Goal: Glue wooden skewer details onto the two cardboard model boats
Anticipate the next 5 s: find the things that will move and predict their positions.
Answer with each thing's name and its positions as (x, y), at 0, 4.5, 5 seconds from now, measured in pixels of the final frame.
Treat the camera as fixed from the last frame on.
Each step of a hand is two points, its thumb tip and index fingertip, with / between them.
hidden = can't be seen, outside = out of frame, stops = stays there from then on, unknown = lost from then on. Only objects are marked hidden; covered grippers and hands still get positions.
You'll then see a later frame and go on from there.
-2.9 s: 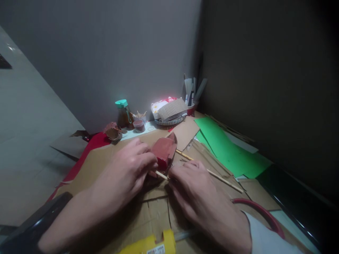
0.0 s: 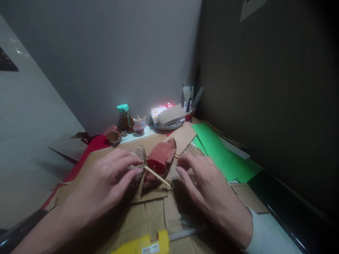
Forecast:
short wooden skewer piece: (157, 176) (152, 170) (153, 171)
left hand: (139, 169)/(145, 165) (149, 170)/(151, 172) (149, 171)/(149, 174)

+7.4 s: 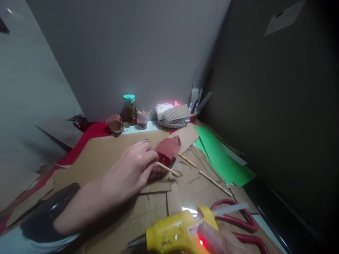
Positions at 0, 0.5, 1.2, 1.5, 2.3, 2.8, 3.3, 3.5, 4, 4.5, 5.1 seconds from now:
left hand: (156, 162)/(157, 169) (157, 160)/(158, 169) (159, 161)/(159, 168) (158, 160)/(158, 169) (163, 161)/(167, 156) (163, 159)/(167, 163) (163, 158)/(166, 163) (163, 158)/(166, 164) (164, 157)/(166, 164) (165, 157)/(168, 163) (165, 160)/(168, 161)

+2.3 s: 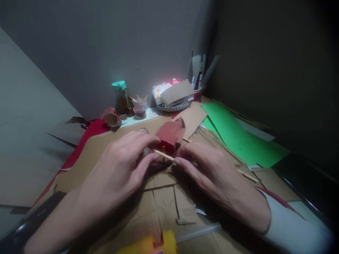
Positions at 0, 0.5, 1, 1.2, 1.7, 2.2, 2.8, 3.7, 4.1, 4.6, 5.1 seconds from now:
red cardboard model boat: (169, 138) (169, 138) (168, 137) (168, 138) (165, 138) (165, 138) (166, 137) (163, 135) (164, 137) (161, 139) (161, 139)
left hand: (160, 153)/(165, 146) (161, 150)/(167, 154) (161, 148)/(166, 154) (161, 149)/(166, 155) (162, 148)/(167, 155) (162, 147)/(168, 153) (164, 151)/(169, 151) (169, 150)/(170, 145) (169, 151)/(175, 143) (160, 155)/(163, 151) (157, 174)/(168, 167)

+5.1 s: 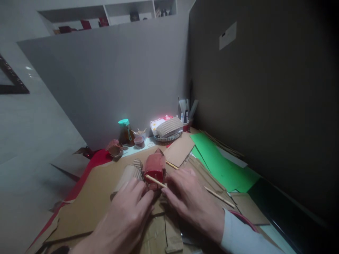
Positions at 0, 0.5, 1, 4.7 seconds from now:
red cardboard model boat: (155, 169) (154, 169) (155, 169) (96, 156)
short wooden skewer piece: (156, 181) (156, 181) (158, 181) (98, 159)
left hand: (150, 201)/(159, 194) (151, 196)/(158, 191) (149, 196)/(157, 196) (98, 168)/(98, 162)
right hand: (165, 188)/(169, 192) (166, 182)/(168, 188) (170, 175)/(173, 187) unknown

